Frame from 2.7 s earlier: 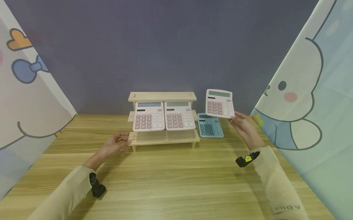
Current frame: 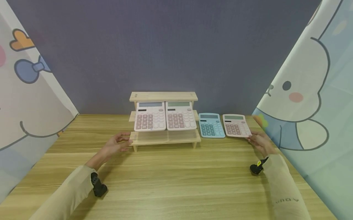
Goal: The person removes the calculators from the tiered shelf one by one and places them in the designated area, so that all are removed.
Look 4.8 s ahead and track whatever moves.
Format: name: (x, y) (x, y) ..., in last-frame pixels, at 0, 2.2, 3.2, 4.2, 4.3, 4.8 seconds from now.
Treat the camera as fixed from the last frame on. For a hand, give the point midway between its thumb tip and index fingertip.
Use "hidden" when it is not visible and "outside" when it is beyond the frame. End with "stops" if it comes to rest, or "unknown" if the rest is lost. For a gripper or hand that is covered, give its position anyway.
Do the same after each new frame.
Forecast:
right hand: (252, 136) (250, 136) (250, 137) (247, 132) (246, 132) (234, 134)

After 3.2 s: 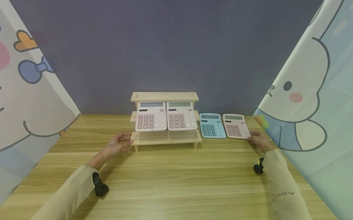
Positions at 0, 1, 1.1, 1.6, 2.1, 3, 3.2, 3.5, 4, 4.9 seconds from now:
right hand: (252, 138) (248, 132) (247, 132) (235, 134) (220, 135) (203, 130) (199, 129) (197, 128) stops

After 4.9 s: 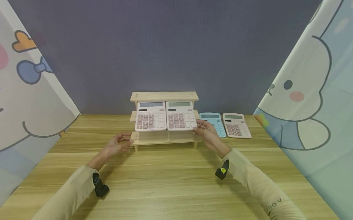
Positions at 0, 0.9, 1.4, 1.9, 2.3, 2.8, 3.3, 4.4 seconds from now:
pink calculator: (181, 116) (182, 117) (184, 116) (189, 117) (194, 118) (203, 120) (214, 122) (221, 135)
right hand: (195, 126) (197, 127) (199, 127) (204, 128) (210, 130) (219, 132) (230, 136) (237, 149)

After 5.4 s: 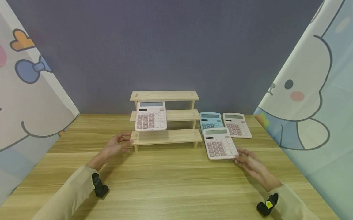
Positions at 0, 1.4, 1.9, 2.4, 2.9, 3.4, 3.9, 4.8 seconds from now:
right hand: (237, 155) (237, 157) (237, 159) (237, 160) (237, 161) (239, 158) (234, 150) (208, 147)

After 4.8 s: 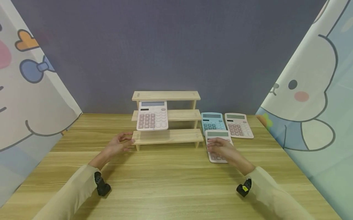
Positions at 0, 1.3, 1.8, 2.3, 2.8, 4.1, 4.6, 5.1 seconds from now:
pink calculator: (153, 116) (153, 116) (153, 116) (152, 116) (152, 116) (154, 116) (155, 118) (161, 117)
right hand: (210, 147) (177, 135) (168, 130) (165, 126) (165, 126) (165, 128) (167, 130) (174, 129)

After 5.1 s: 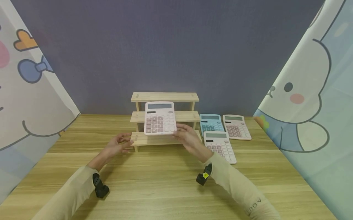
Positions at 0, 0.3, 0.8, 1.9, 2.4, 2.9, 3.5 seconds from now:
pink calculator: (160, 118) (166, 120) (174, 121) (197, 125) (205, 126) (214, 128) (223, 132)
right hand: (173, 130) (179, 132) (188, 134) (211, 138) (220, 141) (230, 143) (240, 148)

